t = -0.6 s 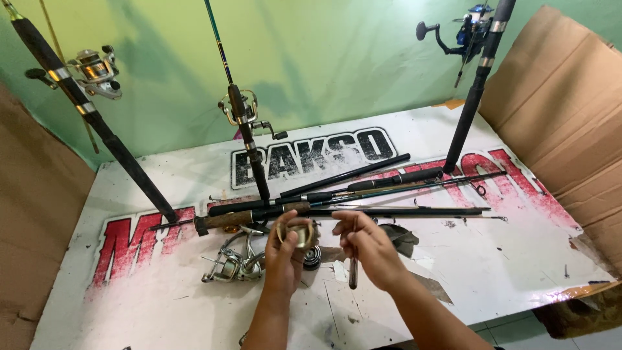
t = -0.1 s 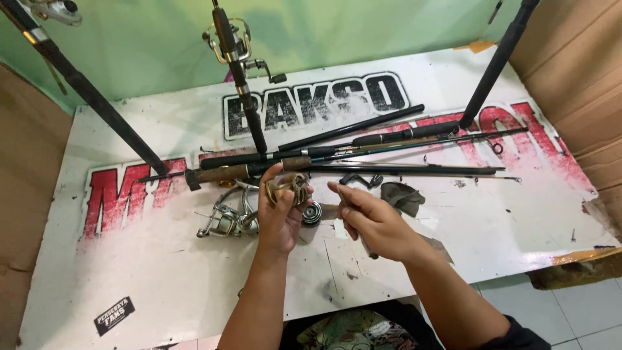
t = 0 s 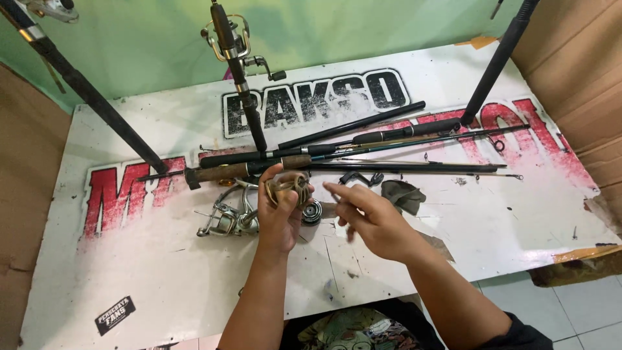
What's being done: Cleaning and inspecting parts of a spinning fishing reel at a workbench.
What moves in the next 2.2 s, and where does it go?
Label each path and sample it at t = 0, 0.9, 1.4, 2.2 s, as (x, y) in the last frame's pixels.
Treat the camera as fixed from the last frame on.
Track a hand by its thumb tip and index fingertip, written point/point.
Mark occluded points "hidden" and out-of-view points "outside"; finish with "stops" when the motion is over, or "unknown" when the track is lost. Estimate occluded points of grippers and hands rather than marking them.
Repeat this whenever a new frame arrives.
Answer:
gold spinning reel body: (289, 189) (290, 199) (295, 200) (302, 195)
small screwdriver: (352, 226) (334, 206) (332, 201) (336, 211)
left hand: (292, 191)/(276, 165) (310, 207)/(285, 175) (321, 206)/(299, 177) (313, 196)/(294, 168)
right hand: (342, 208)/(329, 182) (340, 208)/(329, 204) (336, 206)/(329, 198) (343, 210)/(335, 196)

